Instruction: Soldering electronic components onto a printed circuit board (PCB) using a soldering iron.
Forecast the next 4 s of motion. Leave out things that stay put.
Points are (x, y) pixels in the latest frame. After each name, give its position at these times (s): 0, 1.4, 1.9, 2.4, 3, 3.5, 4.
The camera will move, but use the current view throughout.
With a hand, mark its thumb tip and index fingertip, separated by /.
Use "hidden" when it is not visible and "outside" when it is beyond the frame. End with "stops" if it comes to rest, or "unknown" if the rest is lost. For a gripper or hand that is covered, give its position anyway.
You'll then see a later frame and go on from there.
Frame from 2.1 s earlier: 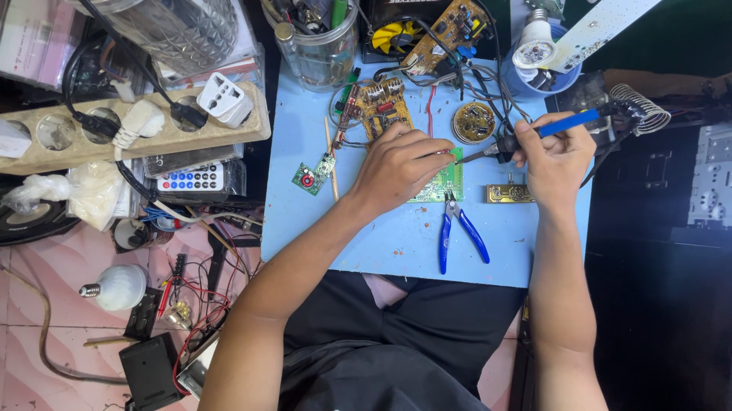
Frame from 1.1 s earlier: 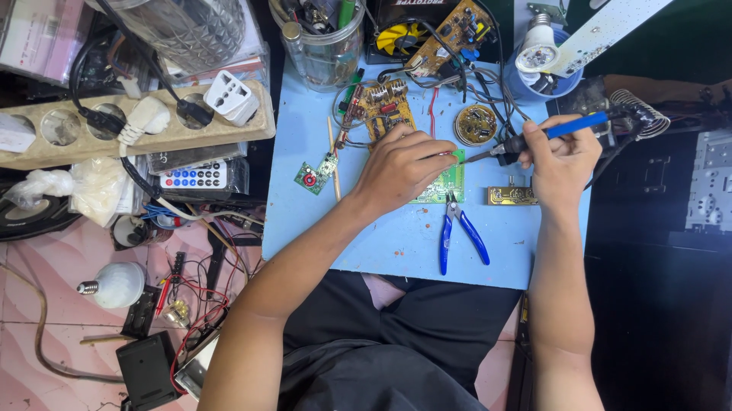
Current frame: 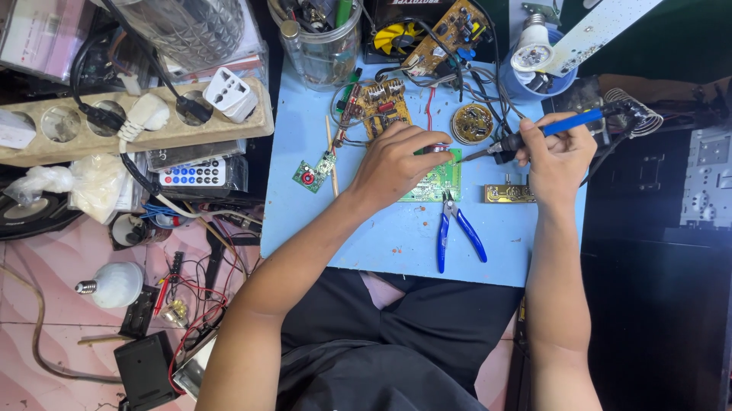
red spool of solder wire: (435, 148) (427, 137) (439, 158) (452, 155) (447, 141) (443, 146) (441, 139)
left hand: (442, 155)/(448, 159) (432, 137)/(436, 127) (448, 156)/(452, 151) (457, 162)/(461, 163) (445, 145)/(461, 144) (440, 150)/(439, 150) (439, 146)/(429, 149)
right hand: (527, 120)/(533, 129) (537, 122)/(557, 118) (538, 122)/(547, 122) stops

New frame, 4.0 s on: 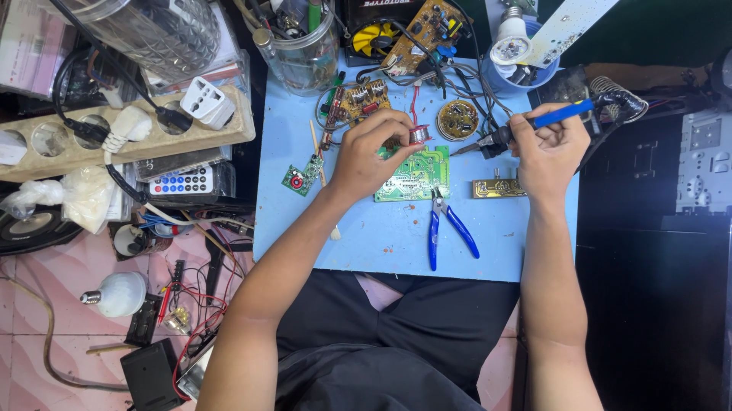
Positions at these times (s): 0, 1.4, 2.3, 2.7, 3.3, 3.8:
red spool of solder wire: (419, 135) (413, 142) (424, 157) (424, 160) (422, 156) (407, 170)
left hand: (418, 142)/(407, 146) (414, 139)/(399, 148) (420, 158)/(414, 152) (414, 146)/(418, 140) stops

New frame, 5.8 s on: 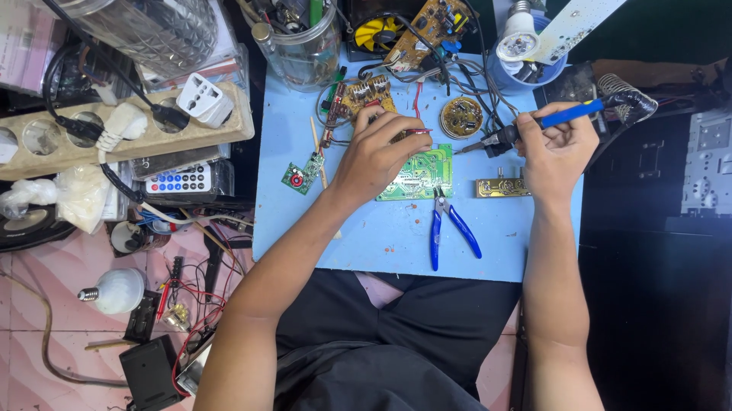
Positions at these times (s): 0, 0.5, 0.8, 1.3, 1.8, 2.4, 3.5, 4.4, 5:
right hand: (524, 113)/(535, 116) (525, 112)/(536, 117) (523, 113)/(533, 117) (515, 117)/(532, 115) (517, 116)/(527, 116) (511, 116)/(521, 116) stops

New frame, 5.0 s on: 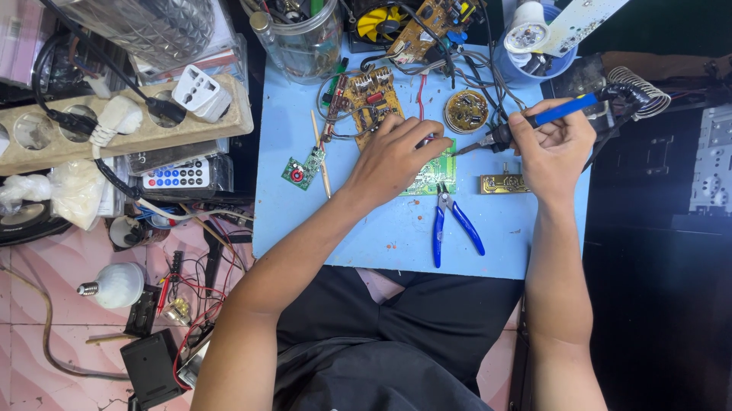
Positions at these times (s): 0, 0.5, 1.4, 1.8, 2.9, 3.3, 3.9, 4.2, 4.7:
blue soldering iron: (535, 120) (537, 120) (540, 120) (539, 119) (525, 126) (517, 130) stops
red spool of solder wire: (427, 140) (428, 141) (422, 140) (423, 143) (423, 162) stops
left hand: (435, 146)/(441, 148) (440, 150)/(446, 146) (430, 147)/(434, 134) (433, 150)/(434, 137) (435, 166)/(436, 156) stops
right hand: (514, 112)/(527, 114) (516, 111)/(527, 114) (519, 109)/(533, 113) (518, 110)/(533, 114) (507, 121)/(518, 119) (499, 125)/(511, 122) stops

